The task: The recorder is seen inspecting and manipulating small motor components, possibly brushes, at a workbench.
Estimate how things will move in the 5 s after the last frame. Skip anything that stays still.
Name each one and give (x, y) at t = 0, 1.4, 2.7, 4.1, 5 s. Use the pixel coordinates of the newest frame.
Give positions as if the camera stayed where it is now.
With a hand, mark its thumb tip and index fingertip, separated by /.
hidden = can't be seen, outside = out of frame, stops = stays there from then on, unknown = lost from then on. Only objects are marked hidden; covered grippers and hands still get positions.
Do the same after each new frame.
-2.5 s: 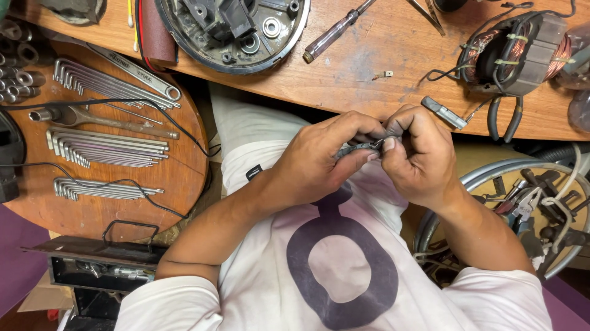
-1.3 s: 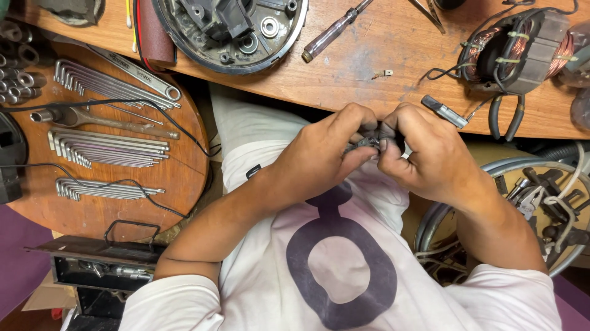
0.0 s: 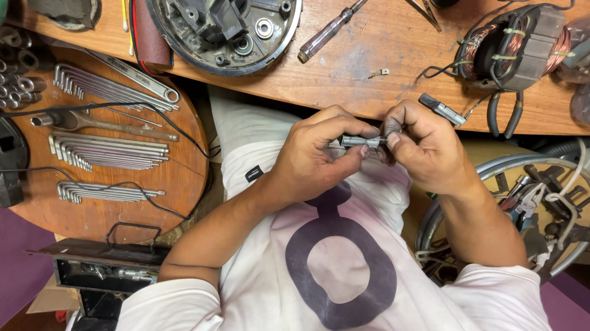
left hand: (367, 148)/(378, 132) (370, 142)/(377, 130) (371, 140)/(380, 124) (375, 137)/(384, 134) (373, 143)/(372, 144)

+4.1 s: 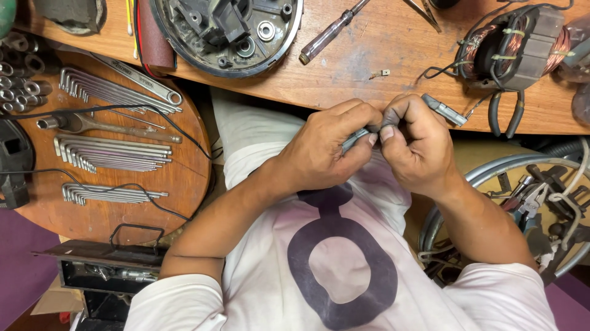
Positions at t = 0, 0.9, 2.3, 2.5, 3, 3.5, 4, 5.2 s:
grey metal carbon brush holder with spring: (357, 139) (353, 144) (374, 156) (359, 151) (364, 141) (353, 142) (353, 142) (353, 97)
left hand: (374, 136)/(383, 133) (372, 143)/(370, 144) (370, 166)/(373, 155) (378, 159)/(386, 145) (359, 136)/(383, 133) (366, 147)/(376, 125) (367, 141)/(376, 127) (358, 106)/(355, 75)
right hand: (384, 131)/(385, 134) (383, 135)/(384, 136) (382, 156)/(387, 158) (379, 150)/(384, 144) (387, 140)/(389, 140) (381, 142)/(384, 143) (376, 143)/(382, 143) (379, 104)/(383, 94)

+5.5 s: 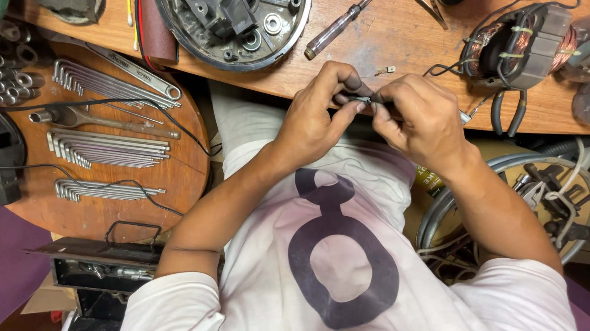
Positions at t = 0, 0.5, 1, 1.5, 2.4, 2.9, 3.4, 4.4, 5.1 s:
grey metal carbon brush holder with spring: (356, 98) (356, 100) (350, 103) (359, 112) (366, 105) (364, 92) (358, 92) (355, 94) (353, 93)
left hand: (357, 106)/(354, 85) (360, 110)/(347, 83) (357, 116)/(357, 94) (363, 121)/(365, 108) (362, 110)/(368, 98) (355, 112)/(368, 95) (354, 110)/(358, 102) (350, 113)/(358, 97) (349, 113)/(356, 98)
right hand: (376, 105)/(383, 97) (380, 106)/(388, 101) (372, 109)/(378, 107) (381, 113)/(381, 106) (377, 106)/(377, 103) (373, 96)/(376, 99) (372, 95)/(374, 98) (365, 99)/(366, 92) (363, 106)/(362, 98)

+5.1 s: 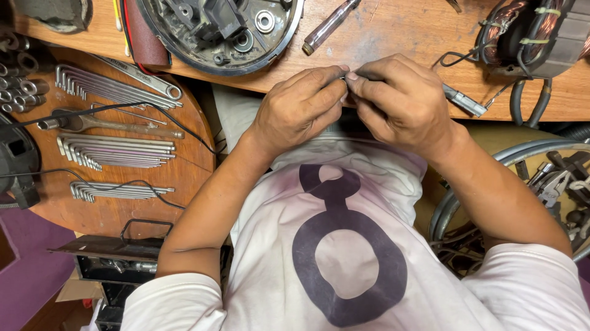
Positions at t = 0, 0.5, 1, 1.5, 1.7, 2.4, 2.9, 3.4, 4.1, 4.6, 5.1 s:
small brass terminal clip: (390, 63) (390, 63) (390, 63) (390, 63) (389, 65) (349, 86) (358, 77) (369, 66) hidden hidden hidden
right hand: (355, 94)/(352, 84) (358, 97)/(358, 86) (356, 90)/(356, 81) (418, 66)/(419, 59) (406, 66)/(408, 52) (358, 92)/(358, 83) (368, 70)/(369, 51) (349, 95)/(347, 86) (355, 89)/(353, 86) stops

